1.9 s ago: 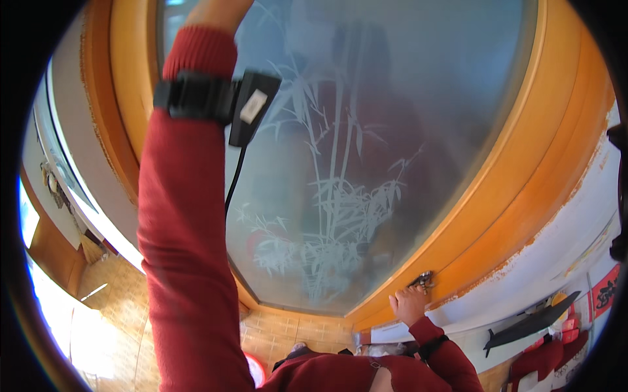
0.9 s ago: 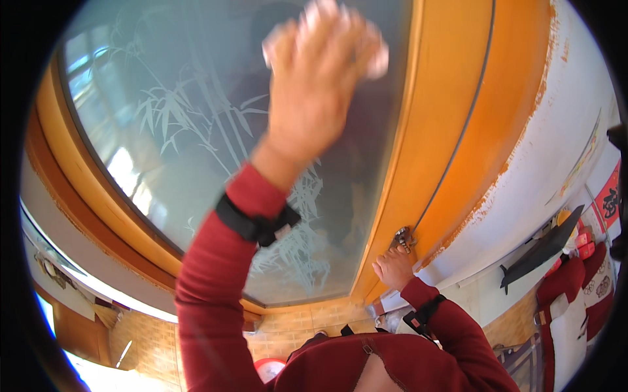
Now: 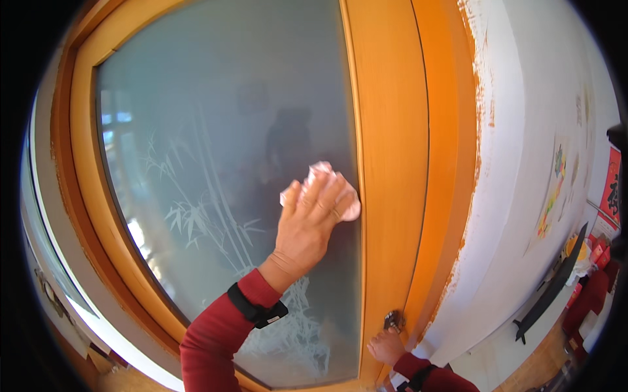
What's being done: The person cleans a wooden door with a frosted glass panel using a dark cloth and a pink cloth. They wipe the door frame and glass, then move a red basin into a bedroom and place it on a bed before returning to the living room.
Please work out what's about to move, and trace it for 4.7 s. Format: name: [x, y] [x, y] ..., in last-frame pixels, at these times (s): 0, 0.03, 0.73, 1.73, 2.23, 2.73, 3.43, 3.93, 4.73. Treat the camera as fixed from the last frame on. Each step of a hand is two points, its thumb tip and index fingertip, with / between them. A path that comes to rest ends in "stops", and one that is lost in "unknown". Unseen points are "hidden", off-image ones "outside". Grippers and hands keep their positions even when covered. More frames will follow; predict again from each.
pink cloth: [322, 193] [318, 178] [163, 24] [172, 265] [261, 248] [120, 75] [268, 139] [331, 265] [312, 390]
left hand: [331, 207]/[352, 183] [326, 193]/[347, 168] [165, 30]/[170, 16] [188, 270]/[172, 257] [271, 267]/[282, 248] [138, 73]/[140, 62] [274, 172]/[287, 155] [337, 282]/[356, 264] [282, 386]/[310, 379]
right hand: [369, 346]/[377, 347] [369, 346]/[377, 347] [373, 345]/[382, 344] [376, 343]/[386, 342] [374, 344]/[385, 343] [373, 345]/[382, 341] [370, 347]/[379, 347] [369, 348]/[377, 347] [361, 351]/[360, 335]

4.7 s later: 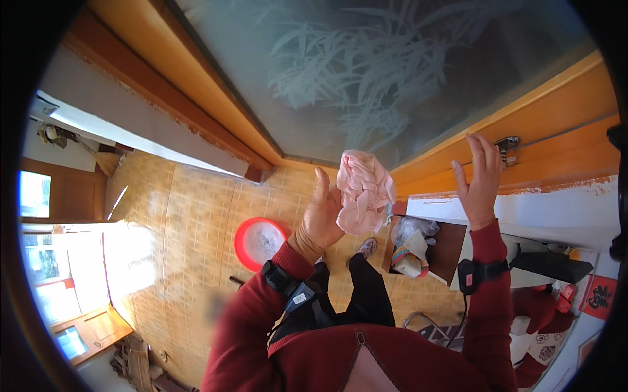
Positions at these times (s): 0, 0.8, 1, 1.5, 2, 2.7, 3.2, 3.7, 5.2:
pink cloth: [364, 191] [344, 220] [344, 216] [363, 204] [375, 211] [344, 224] [357, 232] [362, 229] [338, 225]
left hand: [322, 170]/[367, 169] [317, 193]/[336, 194] [312, 192]/[335, 190] [315, 194]/[331, 189] [315, 197]/[326, 196] [312, 225]/[317, 218] [318, 228]/[336, 236] [319, 247]/[323, 236] [304, 220]/[310, 217]
right hand: [453, 161]/[466, 139] [378, 206]/[367, 200] [385, 204]/[378, 209] [414, 214]/[407, 212] [446, 212]/[439, 206] [385, 223]/[374, 212] [381, 232]/[377, 223] [398, 230]/[396, 226] [375, 226]/[375, 217]

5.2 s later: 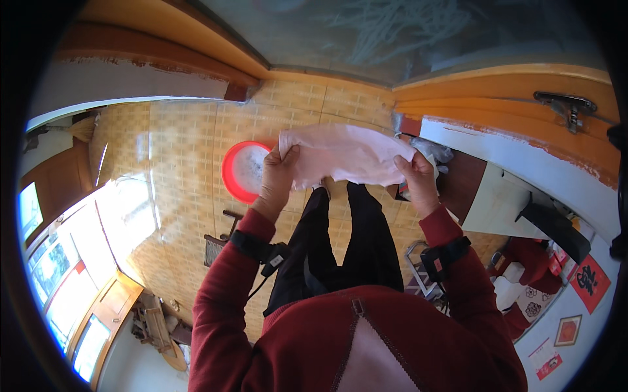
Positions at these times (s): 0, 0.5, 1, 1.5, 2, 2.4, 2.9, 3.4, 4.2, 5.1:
pink cloth: [345, 155] [393, 141] [377, 165] [346, 132] outside hidden hidden outside hidden hidden
left hand: [299, 150]/[306, 144] [345, 180]/[349, 159] [358, 163]/[373, 154] [329, 130]/[319, 99] [507, 28]/[543, 10] unknown
right hand: [395, 159]/[393, 145] [409, 151]/[406, 141] [394, 170]/[379, 160] [535, 120]/[557, 116] [517, 92]/[526, 107] [517, 94]/[528, 110] [518, 97]/[528, 111] [515, 97]/[522, 110] [516, 91]/[523, 104] [510, 91]/[517, 104]

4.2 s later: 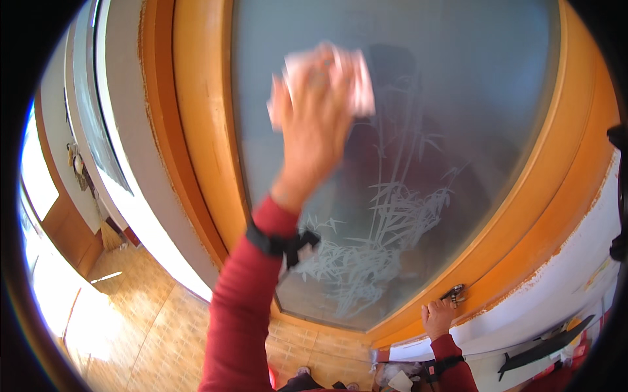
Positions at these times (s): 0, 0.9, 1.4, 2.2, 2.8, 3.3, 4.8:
pink cloth: [324, 86] outside [276, 229] outside outside [523, 1] outside
left hand: [340, 125]/[342, 91] [297, 2]/outside [298, 225]/[277, 212] outside outside [542, 26]/[547, 8] outside

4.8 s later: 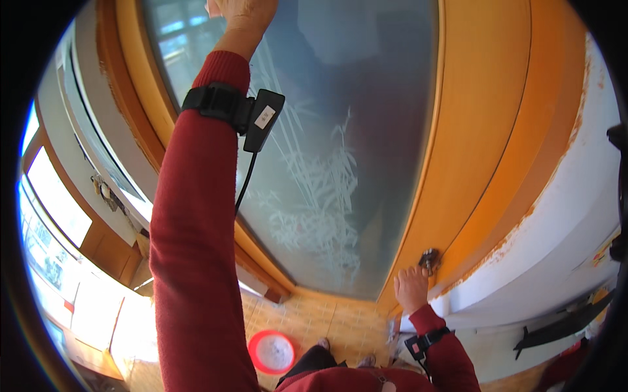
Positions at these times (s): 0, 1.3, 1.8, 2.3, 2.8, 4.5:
pink cloth: [216, 7] [358, 258] [318, 265] [322, 248] [262, 207] [387, 212]
left hand: outside [356, 270]/[363, 261] [294, 305]/[320, 299] [274, 369]/[276, 368] [267, 388]/[268, 388] [259, 378]/[261, 377]
right hand: [395, 278]/[402, 279] [399, 279]/[404, 268] [329, 272]/[324, 258] [321, 251]/[312, 247] [268, 219]/[251, 208] [386, 224]/[377, 215]

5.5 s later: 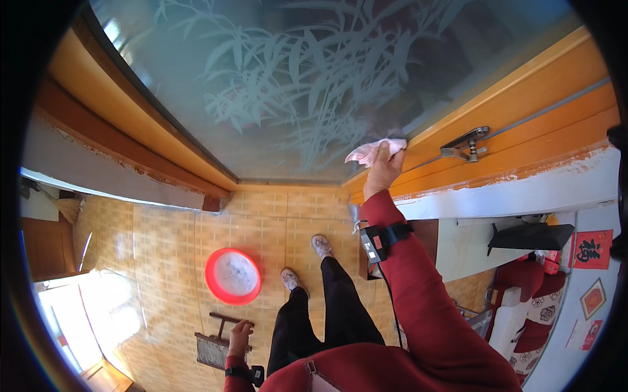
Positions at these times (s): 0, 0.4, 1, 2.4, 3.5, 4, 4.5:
pink cloth: [376, 151] [377, 100] [421, 119] [284, 149] [283, 160] [263, 166] [244, 170]
left hand: [248, 325]/[250, 322] [242, 330]/[243, 326] [248, 331]/[248, 328] [280, 337]/[280, 334] [313, 281]/[312, 277] [327, 260]/[327, 257] [322, 250]/[320, 247]
right hand: [387, 140]/[389, 139] [390, 99]/[389, 100] [433, 114]/[427, 112] [297, 157]/[280, 155] [296, 167]/[284, 165] [276, 169]/[268, 171] [251, 170]/[246, 170]

